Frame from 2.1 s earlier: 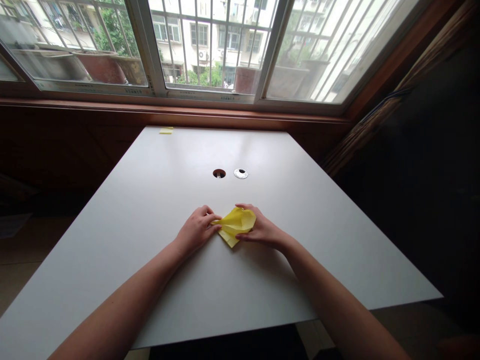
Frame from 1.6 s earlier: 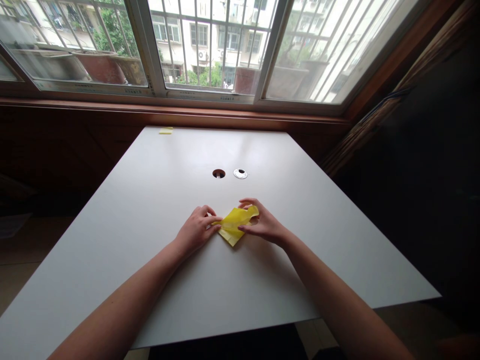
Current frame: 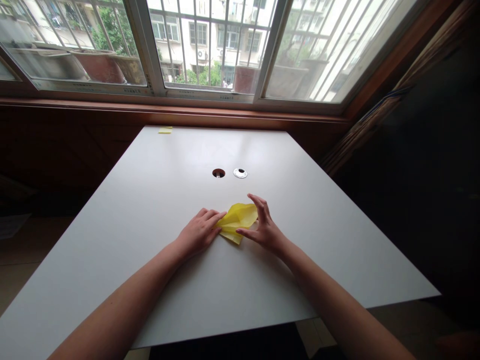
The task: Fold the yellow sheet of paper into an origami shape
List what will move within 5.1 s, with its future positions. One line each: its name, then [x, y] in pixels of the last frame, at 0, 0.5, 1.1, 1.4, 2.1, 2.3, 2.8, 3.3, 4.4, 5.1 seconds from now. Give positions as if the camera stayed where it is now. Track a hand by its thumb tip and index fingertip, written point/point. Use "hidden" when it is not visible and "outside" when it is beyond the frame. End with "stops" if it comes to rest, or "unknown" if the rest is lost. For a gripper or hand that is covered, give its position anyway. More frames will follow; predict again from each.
yellow origami paper: [236, 220] [236, 220] [234, 226] [234, 226] [232, 228] [233, 226] [233, 225] [232, 222] [232, 223] [235, 236]
left hand: [220, 228]/[228, 213] [218, 227]/[229, 214] [214, 227]/[226, 230] [215, 226]/[226, 228] [216, 226]/[226, 228] [215, 226]/[226, 228] [215, 226]/[225, 229] [222, 235]/[228, 227] [226, 238]/[226, 236] [228, 244]/[224, 241]
right hand: [240, 230]/[250, 197] [242, 230]/[249, 199] [253, 223]/[255, 231] [256, 223]/[254, 228] [246, 229]/[248, 232] [246, 228]/[248, 229] [248, 223]/[252, 224] [238, 230]/[239, 233] [242, 232]/[241, 233] [254, 234]/[251, 237]

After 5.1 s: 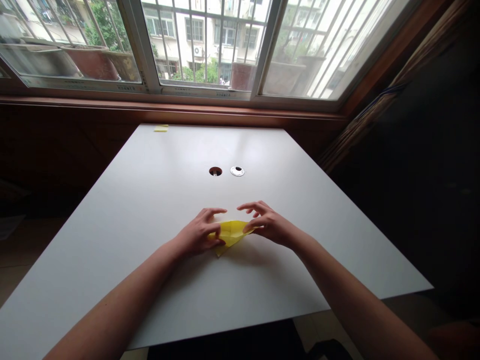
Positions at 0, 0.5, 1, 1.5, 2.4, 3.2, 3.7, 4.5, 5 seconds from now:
yellow origami paper: [230, 234] [234, 236] [234, 235] [236, 230] [238, 228] [241, 233] [243, 245] [244, 248] [237, 222]
left hand: [223, 242]/[219, 239] [225, 239]/[222, 239] [225, 234]/[227, 232] [223, 234]/[234, 226] [223, 239]/[237, 229] [237, 259]/[244, 235] [238, 256]/[245, 240] [224, 233]/[228, 229] [221, 225]/[221, 223]
right hand: [249, 231]/[246, 234] [252, 237]/[252, 235] [250, 231]/[254, 234] [256, 221]/[254, 213] [254, 244]/[244, 227] [252, 234]/[244, 218] [249, 237]/[239, 225] [249, 231]/[240, 236] [250, 233]/[236, 221]

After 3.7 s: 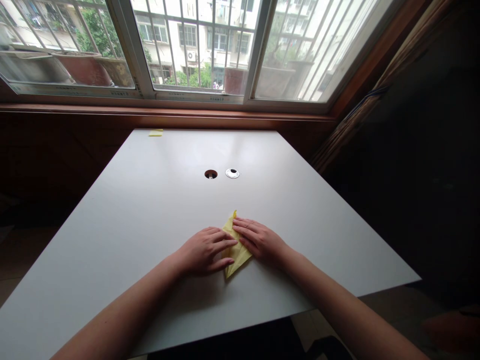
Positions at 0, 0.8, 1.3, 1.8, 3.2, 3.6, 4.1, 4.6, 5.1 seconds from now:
yellow origami paper: [236, 248] [237, 251] [230, 226] [224, 215] stops
left hand: [231, 260]/[238, 244] [218, 238]/[221, 233] [214, 230]/[215, 227] [205, 220]/[206, 217] [201, 221]/[205, 222] [205, 223]/[211, 222] [204, 228]/[212, 217] [201, 231]/[209, 216] [198, 225]/[203, 212]
right hand: [242, 240]/[232, 229] [242, 234]/[233, 239] [243, 237]/[230, 225] [229, 223]/[218, 212] [224, 228]/[215, 219] [226, 227]/[217, 219] [229, 223]/[220, 213] [230, 221]/[222, 213] [231, 220]/[220, 213]

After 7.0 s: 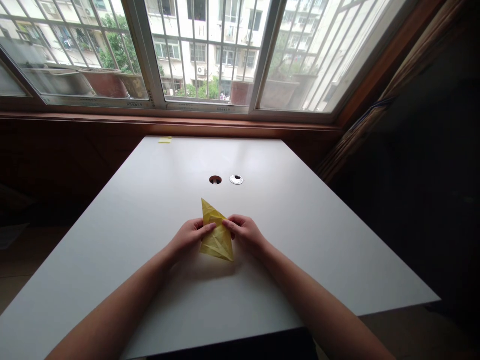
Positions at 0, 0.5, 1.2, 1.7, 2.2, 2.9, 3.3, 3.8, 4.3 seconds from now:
yellow origami paper: [217, 234] [216, 231] [218, 224] [218, 220] [219, 217] [219, 216] [220, 220] stops
left hand: [215, 225]/[219, 227] [213, 219]/[213, 219] [210, 217]/[208, 205] [210, 217]/[209, 204] [211, 217]/[210, 203] [209, 215]/[209, 204] [212, 217]/[211, 203] stops
right hand: [225, 223]/[225, 230] [226, 224]/[228, 233] [236, 220]/[235, 219] [231, 229]/[232, 220] [233, 226]/[234, 217] [234, 229]/[232, 217] [235, 226]/[234, 211] [234, 231]/[228, 211] [235, 221]/[232, 214]

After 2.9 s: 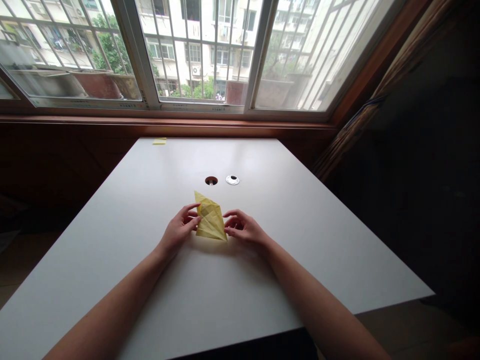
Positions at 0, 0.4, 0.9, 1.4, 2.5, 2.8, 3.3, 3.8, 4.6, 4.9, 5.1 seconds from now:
yellow origami paper: [211, 218] [212, 222] [214, 224] [212, 223] [218, 222] [218, 223] [218, 217] [214, 218] [224, 224] [219, 228] [218, 229]
left hand: [200, 218]/[200, 206] [203, 219]/[203, 205] [205, 223]/[206, 206] [205, 221]/[203, 204] [207, 225]/[208, 215] [206, 225]/[207, 213] [208, 228]/[202, 206] [206, 225]/[209, 223] [199, 214]/[205, 219] [204, 224]/[208, 220] [204, 224]/[210, 221]
right hand: [226, 231]/[224, 219] [227, 228]/[226, 212] [225, 233]/[220, 212] [226, 223]/[223, 215] [227, 221]/[227, 210] [228, 221]/[227, 210] [228, 222]/[231, 214] [228, 225]/[228, 209] [233, 218]/[232, 218] [229, 220]/[227, 216] [229, 221]/[227, 216]

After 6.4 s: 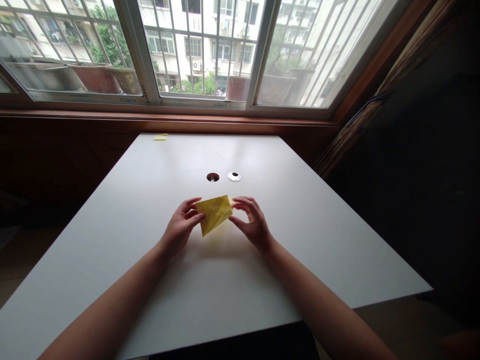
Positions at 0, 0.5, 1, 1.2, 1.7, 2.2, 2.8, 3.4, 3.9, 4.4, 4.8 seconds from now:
yellow origami paper: [214, 213] [220, 205] [212, 209] [218, 214] [220, 215] [224, 221] [224, 225] [219, 211] [220, 213] [216, 214] [214, 228]
left hand: [204, 214]/[201, 201] [205, 218]/[202, 218] [197, 211]/[193, 210] [204, 212]/[200, 209] [211, 220]/[212, 210] [216, 231]/[217, 206] [216, 228]/[220, 217] [211, 220]/[209, 222] [215, 222]/[213, 209] [207, 222]/[211, 209] [205, 218]/[201, 199]
right hand: [232, 218]/[234, 201] [231, 217]/[234, 201] [233, 219]/[245, 191] [231, 222]/[233, 203] [232, 214]/[231, 215] [229, 215]/[231, 220] [227, 217]/[231, 224] [232, 213]/[228, 214] [229, 219]/[225, 215] [231, 219]/[226, 218] [231, 223]/[221, 226]

